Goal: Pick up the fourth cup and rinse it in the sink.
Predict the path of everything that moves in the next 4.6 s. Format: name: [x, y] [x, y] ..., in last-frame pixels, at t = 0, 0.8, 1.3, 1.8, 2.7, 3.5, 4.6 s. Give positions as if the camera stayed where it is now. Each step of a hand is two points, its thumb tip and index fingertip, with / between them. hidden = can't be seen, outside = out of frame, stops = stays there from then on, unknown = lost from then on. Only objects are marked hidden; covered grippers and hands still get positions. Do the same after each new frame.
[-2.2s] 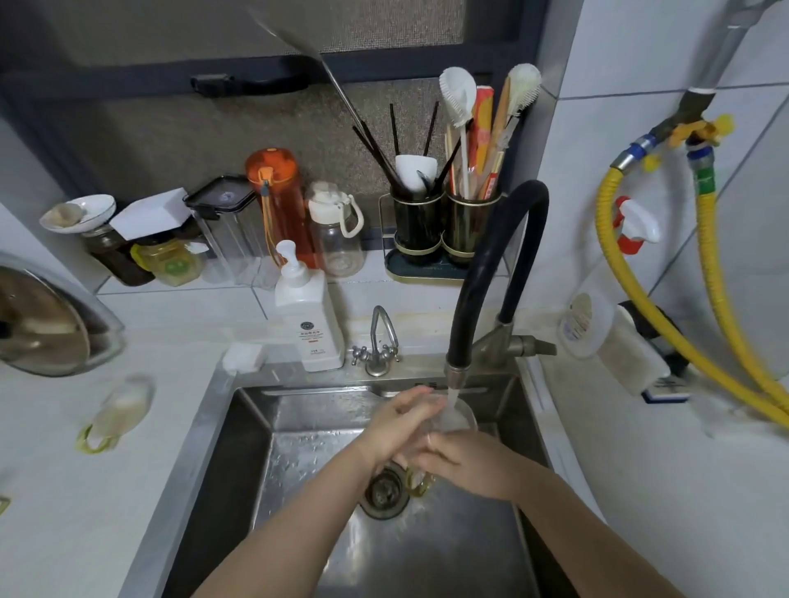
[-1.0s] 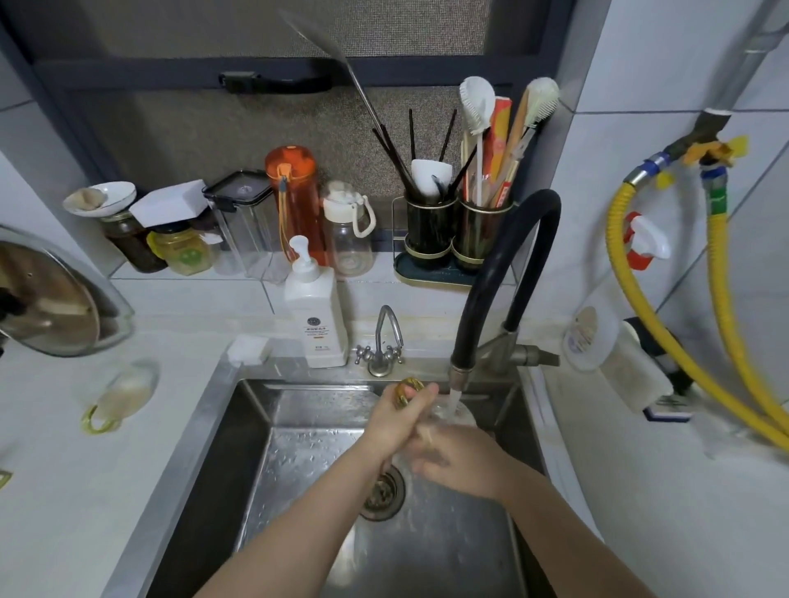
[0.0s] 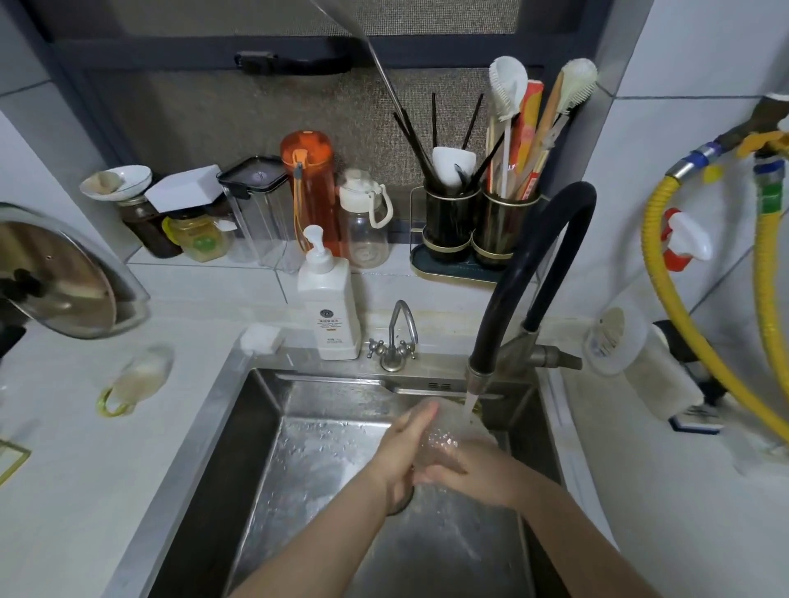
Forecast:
textured glass cup with gold handle: [451, 434] [452, 427] [455, 429] [452, 431] [447, 431] [467, 428] [419, 485]
left hand: [439, 404]/[442, 411] [441, 392]/[454, 411] [446, 393]/[455, 385] [435, 389]/[453, 411] [430, 387]/[446, 408] [479, 456]/[458, 393] [405, 433]/[408, 453]
right hand: [417, 470]/[408, 454] [439, 454]/[438, 426] [442, 451]/[424, 444] [443, 445]/[420, 416] [440, 463]/[431, 448] [481, 437]/[475, 406] [433, 517]/[448, 441]

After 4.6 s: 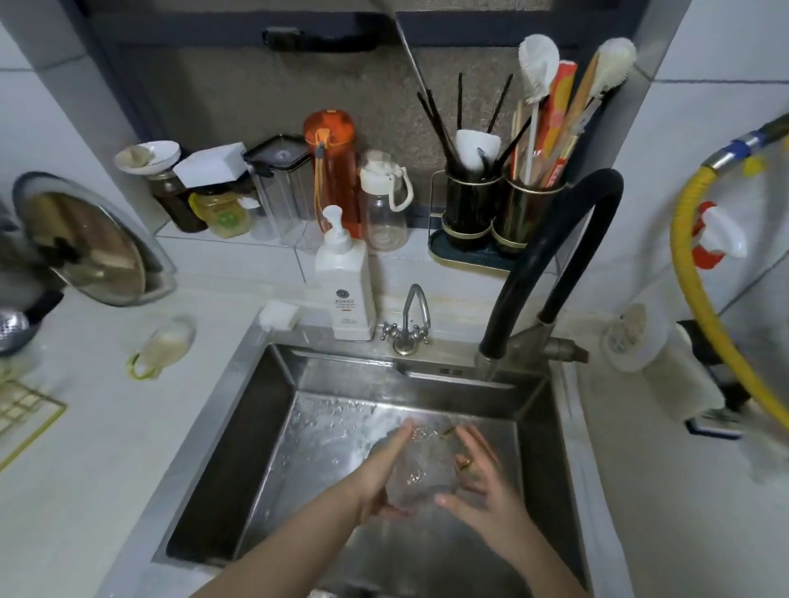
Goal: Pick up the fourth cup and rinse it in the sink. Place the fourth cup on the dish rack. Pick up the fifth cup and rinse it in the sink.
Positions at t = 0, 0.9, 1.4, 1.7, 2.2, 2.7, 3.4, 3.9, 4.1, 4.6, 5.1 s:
textured glass cup with gold handle: [423, 466] [258, 456] [22, 467] outside outside outside outside stops
textured glass cup with gold handle: [165, 345] [165, 345] [165, 345] [165, 345] [165, 345] [165, 345] [165, 345] [165, 345] [165, 345] [163, 340] [149, 387]
left hand: [412, 415]/[414, 434] [223, 465]/[226, 444] outside outside outside outside outside [78, 401]/[84, 388] [117, 367]/[119, 362] [129, 362]/[125, 331] [111, 419]/[93, 365]
right hand: [434, 497]/[453, 426] [266, 463]/[290, 495] [15, 498]/[27, 514] outside outside outside [25, 441]/[45, 424] [137, 379]/[157, 363] [144, 356]/[177, 330] [146, 348]/[169, 317] [120, 400]/[147, 363]

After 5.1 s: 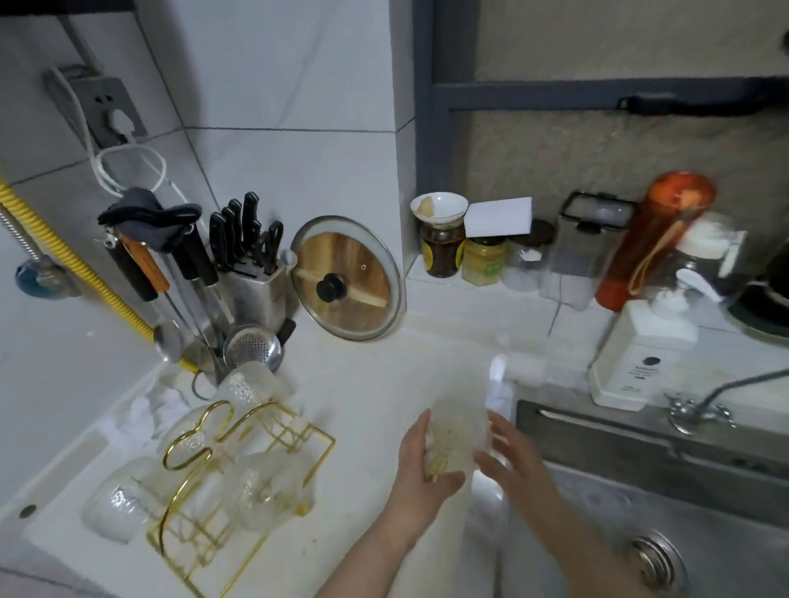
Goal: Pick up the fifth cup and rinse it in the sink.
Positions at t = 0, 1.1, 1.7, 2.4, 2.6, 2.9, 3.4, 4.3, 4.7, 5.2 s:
textured glass cup with gold handle: [456, 439] outside outside outside outside outside outside outside outside outside
left hand: [462, 476]/[431, 412] outside outside outside outside outside outside outside outside outside
right hand: [468, 456]/[479, 417] outside outside outside outside outside outside outside outside outside

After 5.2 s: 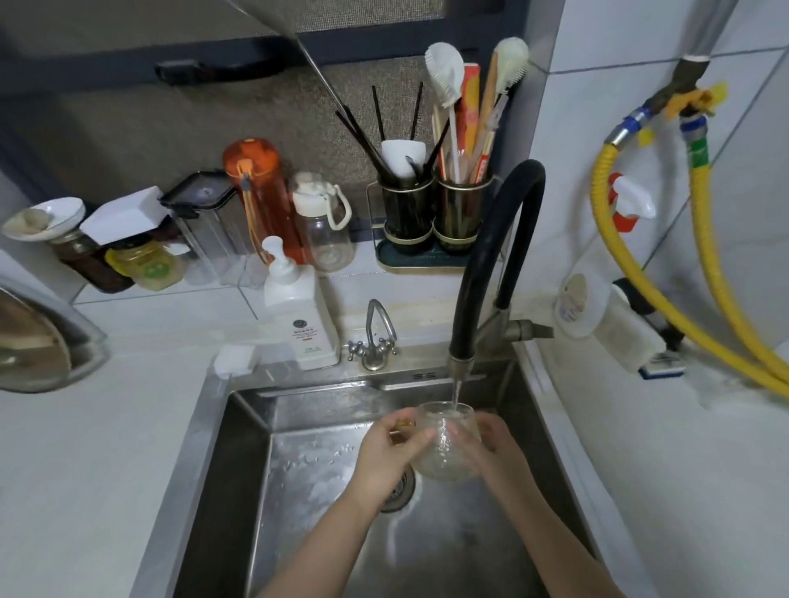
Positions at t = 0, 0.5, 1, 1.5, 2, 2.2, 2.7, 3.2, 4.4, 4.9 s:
textured glass cup with gold handle: [445, 440] [438, 467] [445, 434] [434, 406] [461, 409] [447, 403] [420, 384] [438, 394] [435, 400] [431, 398]
left hand: [435, 432]/[424, 411] [426, 431]/[416, 425] [437, 422]/[417, 390] [402, 399]/[400, 398] [430, 412]/[425, 404] [421, 399]/[406, 383] [429, 366]/[380, 330] [440, 375]/[428, 361] [414, 361]/[438, 389] [427, 386]/[411, 362]
right hand: [448, 426]/[456, 420] [455, 441]/[446, 453] [453, 439]/[451, 429] [433, 427]/[436, 380] [447, 444]/[459, 392] [427, 430]/[445, 380] [431, 419]/[422, 396] [420, 432]/[425, 432] [421, 422]/[404, 391] [420, 397]/[406, 392]

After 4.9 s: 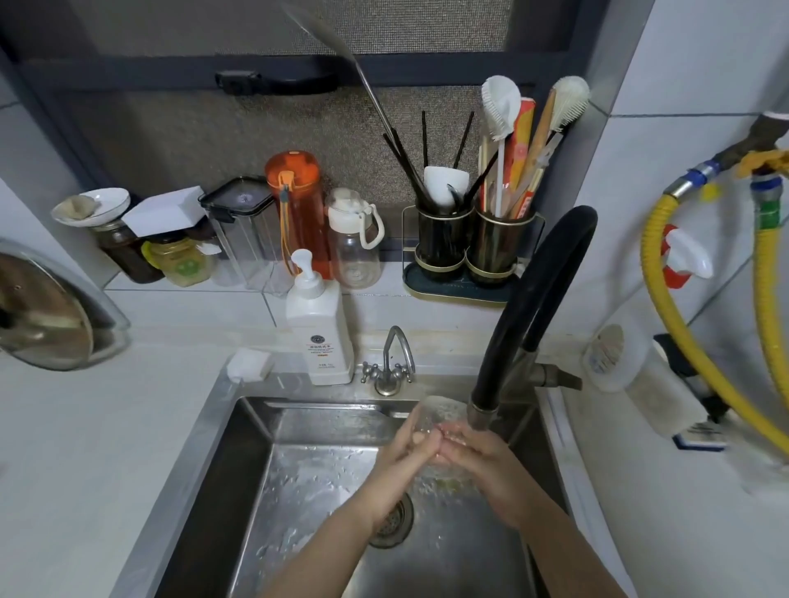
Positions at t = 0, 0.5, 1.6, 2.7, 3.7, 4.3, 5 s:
textured glass cup with gold handle: [444, 441] [449, 456] [442, 452] [446, 446] [450, 454] [451, 460] [451, 460]
left hand: [442, 428]/[427, 397] [440, 412]/[457, 429] [438, 409]/[444, 397] [447, 416]/[430, 396] [455, 417]/[438, 430] [446, 426]/[452, 435] [444, 422]/[434, 415]
right hand: [433, 440]/[418, 430] [427, 485]/[417, 430] [437, 446]/[416, 455] [462, 437]/[447, 443] [434, 503]/[417, 478] [422, 498]/[413, 484] [466, 448]/[452, 449]

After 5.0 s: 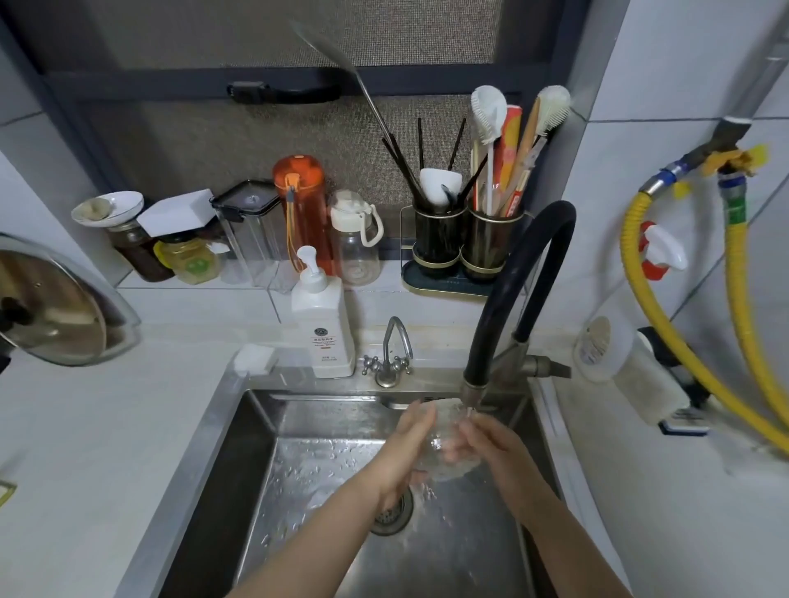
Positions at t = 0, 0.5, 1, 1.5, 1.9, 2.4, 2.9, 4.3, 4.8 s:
textured glass cup with gold handle: [446, 439] [480, 428] [444, 438] [468, 451] [461, 463] [477, 461] [458, 443] [411, 481] [352, 470]
left hand: [440, 403]/[431, 401] [507, 436]/[485, 413] [436, 405]/[439, 418] [438, 413]/[471, 438] [434, 428]/[446, 445] [447, 422]/[446, 433] [436, 436]/[426, 439] [404, 482]/[395, 473] [334, 491]/[323, 446]
right hand: [460, 426]/[447, 428] [496, 426]/[482, 431] [438, 447]/[430, 439] [456, 466]/[474, 420] [449, 488]/[466, 440] [472, 472]/[473, 420] [488, 449]/[476, 429] [414, 449]/[410, 442] [342, 491]/[367, 436]

